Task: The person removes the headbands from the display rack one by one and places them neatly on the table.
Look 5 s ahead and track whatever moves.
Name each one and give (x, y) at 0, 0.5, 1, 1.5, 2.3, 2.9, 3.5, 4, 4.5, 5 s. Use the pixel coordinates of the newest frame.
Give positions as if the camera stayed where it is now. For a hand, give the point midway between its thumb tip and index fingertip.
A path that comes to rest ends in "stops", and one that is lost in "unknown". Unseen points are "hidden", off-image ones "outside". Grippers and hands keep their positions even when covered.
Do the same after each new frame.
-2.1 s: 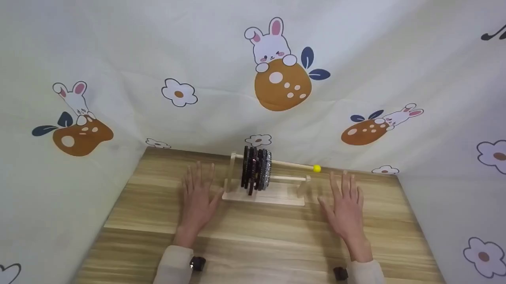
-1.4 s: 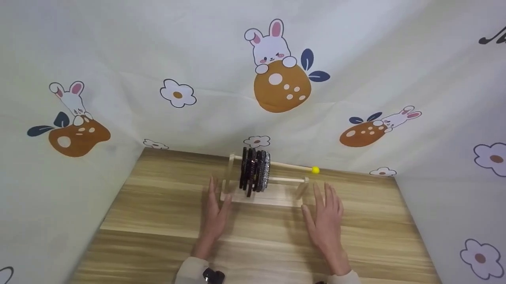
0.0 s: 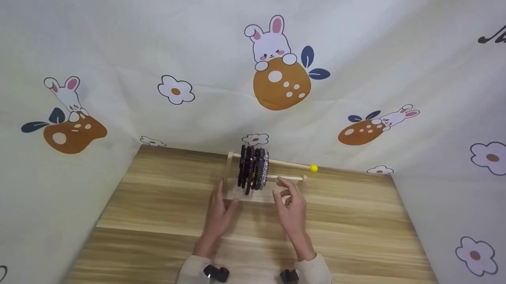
silver rhinestone headband: (266, 168) (266, 168) (266, 167) (267, 167) (273, 168) (276, 168) (279, 167) (282, 168) (287, 166) (293, 166)
right hand: (273, 187) (265, 179) (263, 176) (263, 175) (272, 174) (277, 173) (282, 173) (285, 173) (290, 173) (297, 172)

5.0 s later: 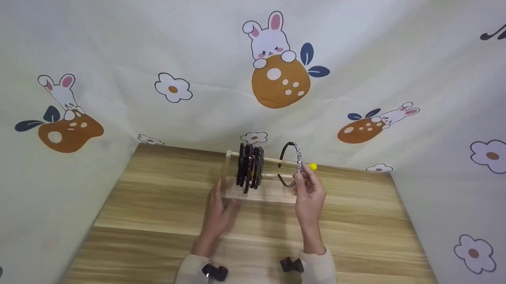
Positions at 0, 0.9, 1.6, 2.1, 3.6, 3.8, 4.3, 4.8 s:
silver rhinestone headband: (293, 164) (311, 162) (324, 164) (330, 167) (332, 182) (330, 185) (323, 192) (319, 197)
right hand: (296, 171) (315, 172) (329, 175) (331, 179) (334, 198) (331, 200) (327, 207) (322, 211)

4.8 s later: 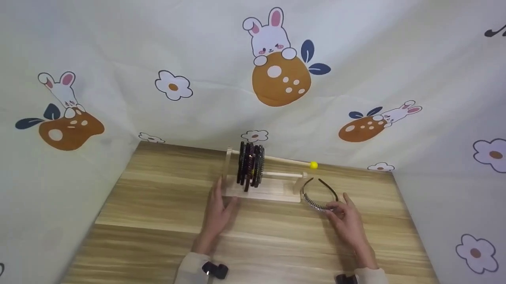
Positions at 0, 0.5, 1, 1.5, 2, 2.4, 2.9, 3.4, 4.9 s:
right hand: (323, 210) (321, 214) (319, 216) (319, 215) (322, 207) (327, 201) (321, 200) (317, 196) (286, 186)

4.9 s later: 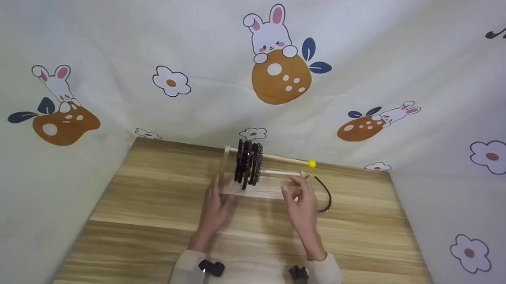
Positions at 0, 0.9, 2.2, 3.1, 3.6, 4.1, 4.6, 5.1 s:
dark studded headband: (259, 163) (259, 163) (259, 162) (260, 163) (263, 163) (266, 163) (269, 162) (275, 161)
right hand: (283, 184) (268, 180) (254, 178) (256, 178) (258, 177) (263, 176) (267, 175) (274, 172)

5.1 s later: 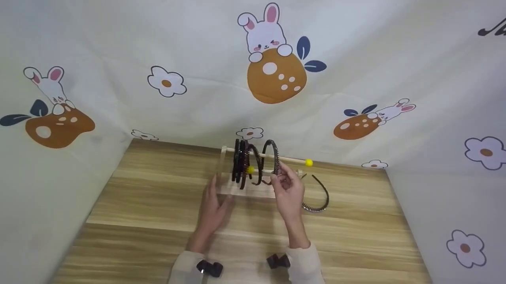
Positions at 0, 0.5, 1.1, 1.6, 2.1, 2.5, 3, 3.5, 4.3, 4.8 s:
dark studded headband: (272, 160) (276, 158) (280, 155) (287, 154) (291, 154) (294, 155) (302, 156) (311, 158) (324, 159) (330, 161)
right hand: (271, 171) (277, 169) (281, 167) (287, 166) (291, 167) (295, 168) (302, 169) (311, 170) (323, 171) (330, 173)

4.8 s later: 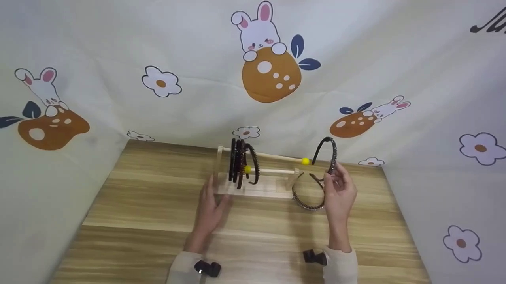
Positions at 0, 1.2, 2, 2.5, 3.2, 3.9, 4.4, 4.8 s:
dark studded headband: (327, 159) (345, 170) (347, 180) (341, 186) (337, 190) (341, 192) stops
right hand: (327, 171) (339, 184) (349, 194) (344, 198) (341, 207) (346, 208) (350, 209) (350, 212)

